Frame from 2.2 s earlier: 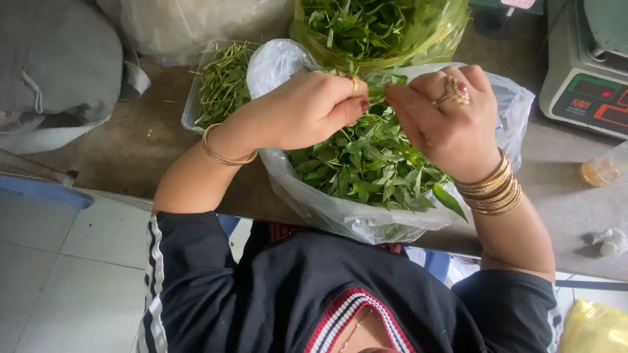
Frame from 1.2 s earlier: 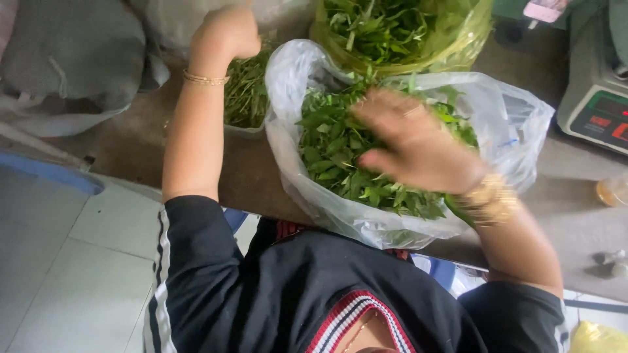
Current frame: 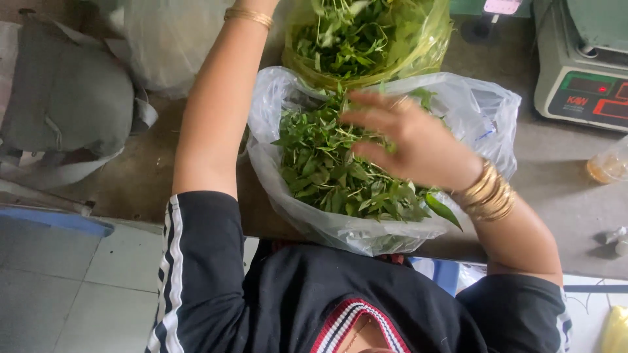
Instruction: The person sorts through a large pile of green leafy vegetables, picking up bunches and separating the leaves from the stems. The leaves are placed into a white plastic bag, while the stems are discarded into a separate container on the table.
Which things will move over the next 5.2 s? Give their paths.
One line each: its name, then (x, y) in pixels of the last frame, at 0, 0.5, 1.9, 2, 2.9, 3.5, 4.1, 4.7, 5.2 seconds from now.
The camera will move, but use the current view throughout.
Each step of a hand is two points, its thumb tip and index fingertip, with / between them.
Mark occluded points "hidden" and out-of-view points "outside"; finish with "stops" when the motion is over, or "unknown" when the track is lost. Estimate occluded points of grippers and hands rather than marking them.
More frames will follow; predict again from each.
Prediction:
green leafy herb sprig: hidden (387, 23) (446, 57) (416, 77) (387, 112) (399, 108) hidden hidden hidden
green leafy herb sprig: hidden hidden hidden hidden hidden hidden hidden (391, 42) (430, 64)
right hand: (353, 151)/(341, 122) (401, 72)/(407, 38) (408, 83)/(408, 81) (386, 100)/(385, 101) (364, 127)/(364, 136) (387, 128)/(378, 117) (344, 202)/(319, 141) (393, 83)/(395, 39) (429, 62)/(429, 59)

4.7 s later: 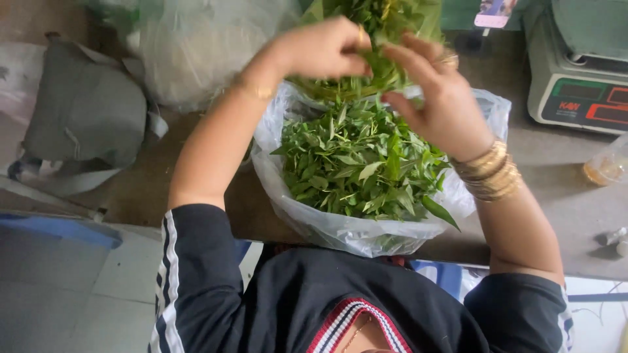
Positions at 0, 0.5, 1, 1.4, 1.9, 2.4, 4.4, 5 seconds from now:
green leafy herb sprig: (383, 57) (417, 75) (380, 101) (357, 104) (382, 136) hidden hidden hidden
left hand: (366, 71)/(362, 75) (343, 132)/(336, 141) (350, 114)/(351, 132) (352, 114)/(345, 133) (319, 123)/(305, 139) (237, 83)/(213, 94) (327, 18)/(318, 27) (333, 70)/(325, 59)
right hand: (385, 93)/(384, 53) (417, 74)/(416, 71) (381, 105)/(383, 95) (359, 118)/(357, 107) (371, 139)/(362, 141) (319, 188)/(306, 149) (402, 78)/(394, 70) (400, 83)/(393, 70)

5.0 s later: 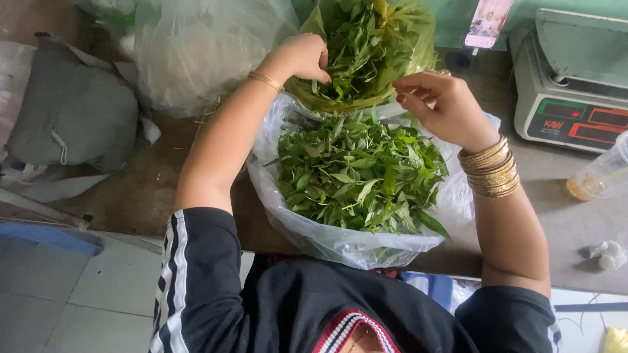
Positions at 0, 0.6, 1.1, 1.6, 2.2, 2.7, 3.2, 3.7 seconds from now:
green leafy herb sprig: hidden (388, 53) (411, 92) (367, 117) (350, 126) (396, 125) hidden hidden
left hand: (331, 82)/(323, 71) (356, 54)/(355, 72) (313, 115)/(295, 134) (348, 118)/(354, 98) (345, 129)/(338, 127) (308, 111)/(306, 129) (210, 108)/(223, 107) (193, 209)/(196, 210)
right hand: (400, 99)/(393, 85) (398, 81)/(415, 35) (423, 93)/(433, 101) (374, 124)/(378, 120) (351, 131)/(357, 128) (399, 96)/(393, 107) (421, 132)/(412, 129) (500, 127)/(492, 123)

